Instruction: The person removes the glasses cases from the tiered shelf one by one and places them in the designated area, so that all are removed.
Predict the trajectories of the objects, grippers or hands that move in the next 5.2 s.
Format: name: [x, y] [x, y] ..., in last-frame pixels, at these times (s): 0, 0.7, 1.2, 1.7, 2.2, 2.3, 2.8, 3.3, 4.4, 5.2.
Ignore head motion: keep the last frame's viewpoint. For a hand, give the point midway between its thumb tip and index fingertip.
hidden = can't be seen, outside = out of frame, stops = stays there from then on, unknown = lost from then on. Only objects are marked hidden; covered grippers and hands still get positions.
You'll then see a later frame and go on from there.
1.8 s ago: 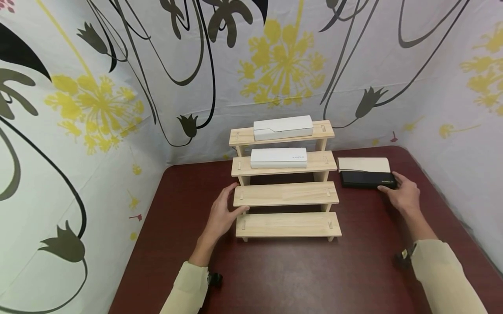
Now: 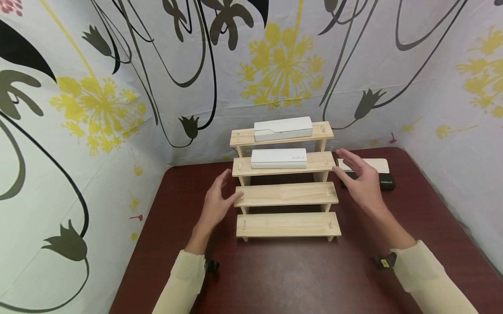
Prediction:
white glasses case with small logo: [279, 158] [279, 158] [279, 158] [279, 158] [279, 158] [279, 158] [280, 159] [278, 159] [284, 164] [295, 167]
left hand: [240, 180] [240, 170] [243, 167] stops
right hand: [341, 159] [321, 159] [311, 159] [305, 159] [305, 158] [305, 158] [305, 159] [305, 160] [311, 164] [324, 168]

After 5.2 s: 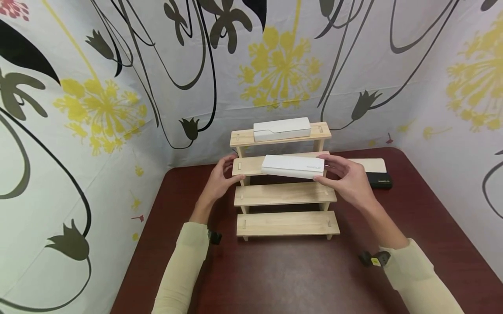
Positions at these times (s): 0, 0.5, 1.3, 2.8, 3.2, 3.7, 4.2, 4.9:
white glasses case with small logo: [293, 167] [304, 167] [326, 173] [357, 192] [360, 193] [368, 194] [373, 196] [369, 199]
right hand: [321, 168] [332, 169] [356, 177] [388, 198] [391, 199] [399, 200] [404, 202] [399, 203]

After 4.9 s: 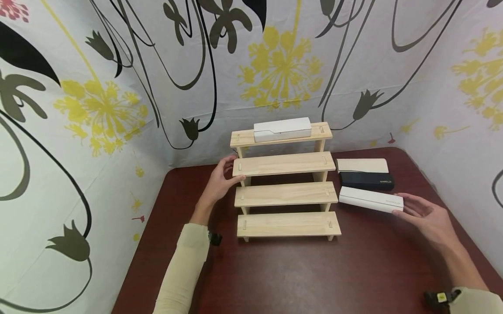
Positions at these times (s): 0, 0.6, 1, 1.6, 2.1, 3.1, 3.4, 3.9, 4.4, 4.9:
right hand: [401, 203] [397, 202] [398, 201] [396, 199] [397, 197] [399, 193] stops

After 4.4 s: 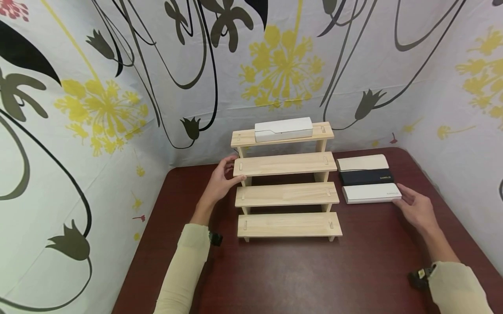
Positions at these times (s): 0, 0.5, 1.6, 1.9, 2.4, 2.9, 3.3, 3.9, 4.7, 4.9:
white glasses case with small logo: [372, 193] [371, 192] [361, 196] stops
left hand: [245, 166] [245, 166] [245, 166] [243, 164] [241, 156] [239, 147] [240, 141] [245, 136] stops
right hand: [402, 190] [401, 190] [397, 180] [388, 172] [368, 156] [341, 144] [326, 135] [316, 128] [308, 125] [307, 125]

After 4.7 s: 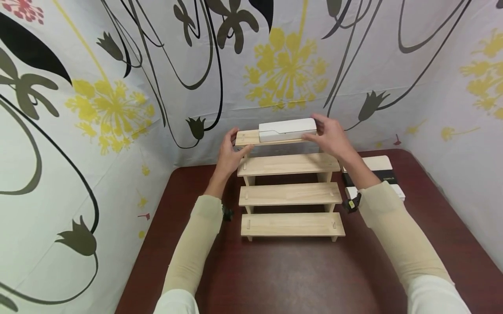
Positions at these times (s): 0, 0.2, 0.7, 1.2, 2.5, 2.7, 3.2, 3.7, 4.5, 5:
white glasses case with curved flap: [288, 130] [288, 130] [288, 132] [287, 133] [292, 137] [292, 139] [297, 146] [305, 151] [321, 160] [332, 164]
right hand: [311, 126] [311, 125] [313, 129] [313, 130] [319, 137] [320, 138] [326, 144] [335, 150] [353, 160] [363, 167]

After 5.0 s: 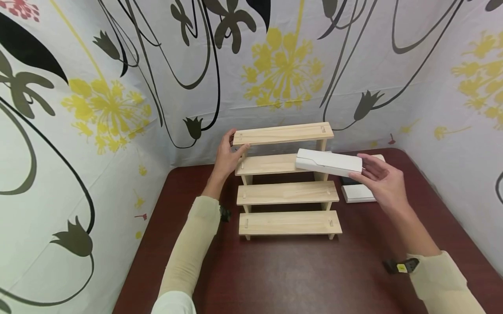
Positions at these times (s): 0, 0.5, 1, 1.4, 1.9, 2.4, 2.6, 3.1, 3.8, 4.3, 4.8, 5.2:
white glasses case with curved flap: [329, 163] [339, 168] [349, 172] [360, 175] [373, 179] [374, 189] [374, 192] [371, 201] [370, 208] [371, 208] [374, 210] [376, 210]
right hand: [359, 165] [369, 171] [380, 177] [391, 183] [404, 186] [406, 194] [406, 195] [401, 200] [400, 203] [400, 205] stops

